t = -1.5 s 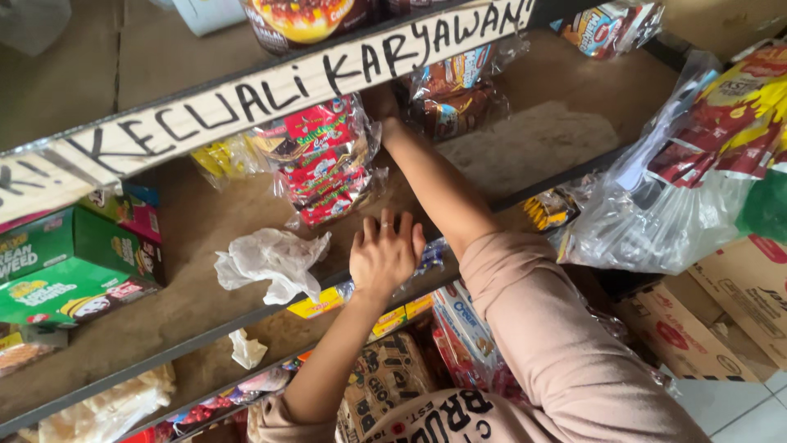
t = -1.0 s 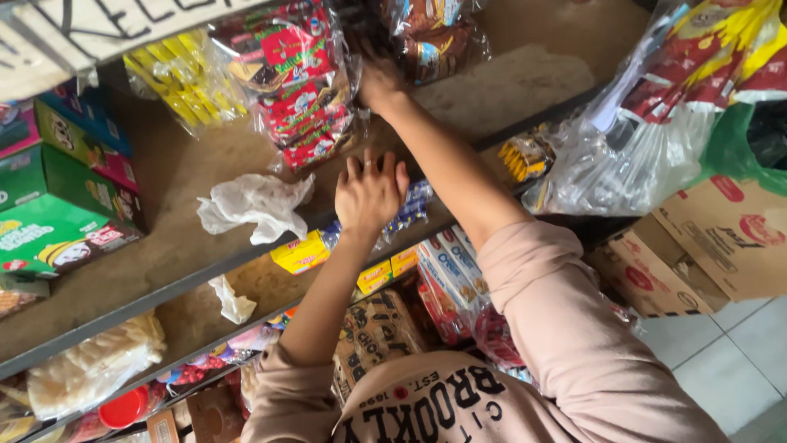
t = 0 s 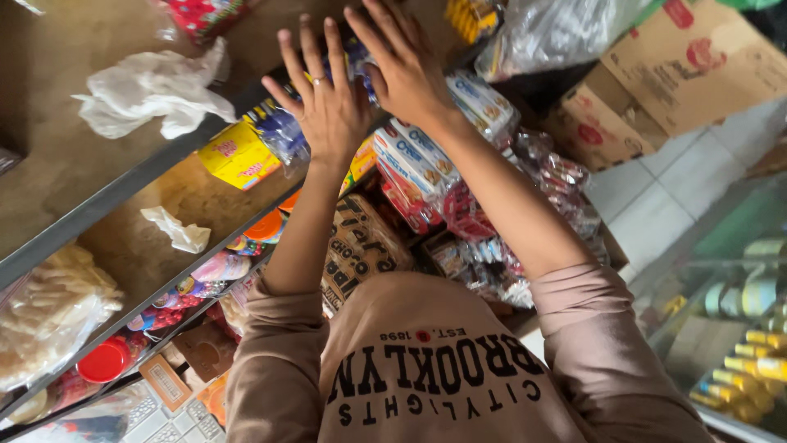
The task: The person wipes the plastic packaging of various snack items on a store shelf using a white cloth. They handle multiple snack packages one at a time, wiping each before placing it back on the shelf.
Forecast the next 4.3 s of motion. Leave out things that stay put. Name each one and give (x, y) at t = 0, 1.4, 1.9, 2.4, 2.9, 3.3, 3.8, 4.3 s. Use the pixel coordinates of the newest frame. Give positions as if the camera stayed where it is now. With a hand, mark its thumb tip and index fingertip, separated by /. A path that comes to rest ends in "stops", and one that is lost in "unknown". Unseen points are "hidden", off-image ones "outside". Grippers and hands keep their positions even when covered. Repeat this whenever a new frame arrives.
dark Superco cracker multipack: hidden (496, 190) (494, 190) (501, 186) (507, 197) (498, 206) (500, 177) (430, 166)
left hand: (359, 74)/(327, 27) (473, 242)/(479, 222) (497, 229)/(494, 203) (512, 198)/(479, 184) (514, 185)/(472, 180) (500, 189)/(481, 184) (500, 171)/(486, 143) (413, 195)/(389, 130)
right hand: (373, 67)/(357, 26) (489, 217)/(506, 216) (514, 198)/(521, 228) (521, 194)/(535, 224) (519, 201)/(519, 203) (496, 230)/(516, 235) (488, 220)/(528, 201) (450, 207)/(438, 204)

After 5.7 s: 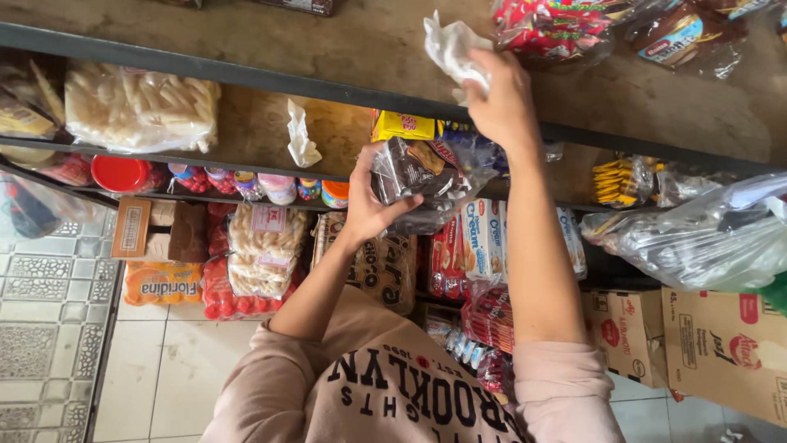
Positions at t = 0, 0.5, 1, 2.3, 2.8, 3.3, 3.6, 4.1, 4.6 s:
white wiping cloth: (455, 52) (421, 161) (466, 162) (565, 194) (443, 206) (426, 230) (503, 175) (395, 254) (573, 219)
dark Superco cracker multipack: (421, 182) (418, 208) (439, 205) (449, 190) (437, 165) (445, 169) (438, 198) (448, 189) (470, 206)
left hand: (420, 199)/(394, 146) (432, 208)/(429, 163) (445, 224)/(434, 170) (434, 212)/(398, 153) (422, 180)/(395, 142) (408, 170)/(396, 142) (433, 194)/(423, 160) (396, 155)/(436, 153) (432, 180)/(464, 182)
right hand: (466, 78)/(468, 47) (422, 191)/(449, 191) (484, 178)/(481, 146) (560, 217)/(561, 198) (442, 221)/(447, 183) (436, 241)/(443, 203) (498, 200)/(526, 156) (411, 253)/(422, 227) (550, 236)/(575, 210)

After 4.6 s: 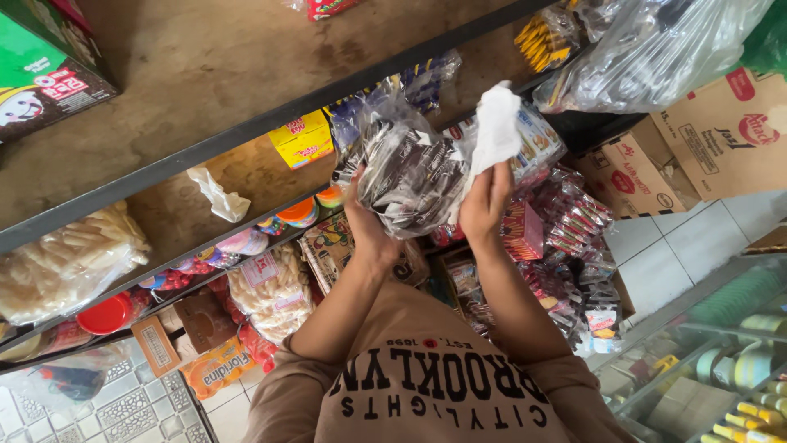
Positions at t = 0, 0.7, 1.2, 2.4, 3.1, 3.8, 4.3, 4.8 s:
white wiping cloth: (494, 133) (525, 175) hidden (428, 191) (506, 183) (420, 254) (380, 126) (232, 139)
dark Superco cracker multipack: (406, 172) (431, 173) (471, 212) (451, 158) (403, 189) (375, 202) (291, 198) (301, 213)
left hand: (357, 171)/(388, 154) (388, 164)/(424, 155) (434, 190)/(416, 174) (474, 224)/(415, 149) (377, 211)/(349, 157) (355, 223)/(366, 187) (314, 231)/(252, 216) (337, 204)/(256, 206)
right hand: (486, 158)/(495, 121) (498, 213)/(510, 173) (481, 179)/(457, 166) (458, 211)/(461, 166) (468, 214)/(492, 190) (408, 209)/(378, 220) (395, 134)/(373, 144) (273, 134)/(238, 104)

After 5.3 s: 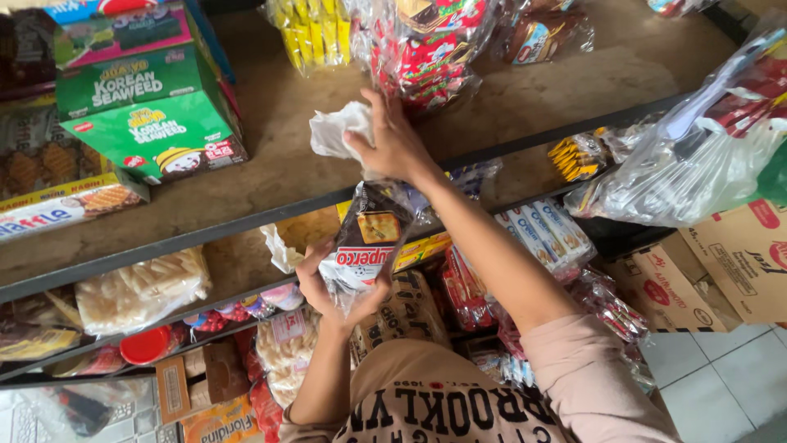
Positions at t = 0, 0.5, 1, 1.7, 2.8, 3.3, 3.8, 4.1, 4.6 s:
white wiping cloth: (339, 130) (358, 143) stops
dark Superco cracker multipack: (366, 244) (393, 222) (458, 230) (595, 133) outside hidden hidden hidden hidden
left hand: (380, 268)/(324, 251) (403, 245)/(360, 215) (470, 255)/(442, 200) (550, 177)/(547, 110) (496, 112)/(491, 51) (492, 106)/(487, 43) (487, 104)/(482, 42) (486, 105)/(479, 42) (502, 137)/(508, 118)
right hand: (346, 134)/(365, 86) (418, 157)/(395, 132) (488, 253)/(456, 178) (638, 165)/(663, 119) (499, 22)/outside outside (438, 6)/outside (453, 29)/outside (511, 135)/(505, 115)

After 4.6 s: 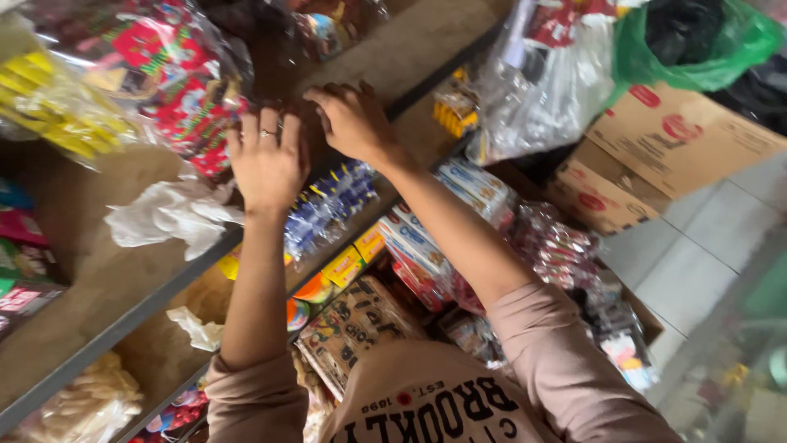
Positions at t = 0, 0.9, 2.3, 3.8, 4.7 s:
dark Superco cracker multipack: hidden hidden hidden (572, 321) (409, 314)
left hand: (299, 126)/(290, 106) (466, 308)/(467, 294) (564, 371)/(565, 353) (552, 348)/(565, 313) (415, 323)/(386, 303)
right hand: (324, 112)/(308, 95) (464, 308)/(467, 293) (594, 316)/(649, 335) (565, 336)/(594, 328) (408, 323)/(418, 282)

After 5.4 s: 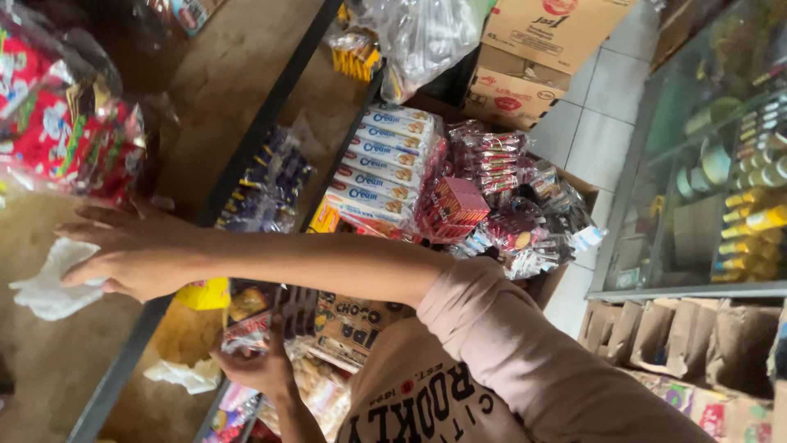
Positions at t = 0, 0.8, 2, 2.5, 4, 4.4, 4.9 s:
white wiping cloth: (59, 281) (107, 267) (297, 234) (281, 249) (274, 222) (258, 261) (279, 204)
dark Superco cracker multipack: (258, 320) (292, 276) (328, 256) (307, 269) (304, 260) (294, 277) (281, 254)
left hand: (275, 315)/(228, 324) (316, 273)/(270, 258) (344, 247)/(314, 237) (330, 247)/(298, 232) (328, 251)/(286, 249) (317, 258)/(279, 250) (292, 255)/(262, 261)
right hand: (112, 288)/(65, 281) (185, 244)/(130, 259) (316, 230)/(290, 203) (302, 255)/(276, 226) (300, 227)/(275, 206) (277, 262)/(246, 242) (301, 222)/(282, 189)

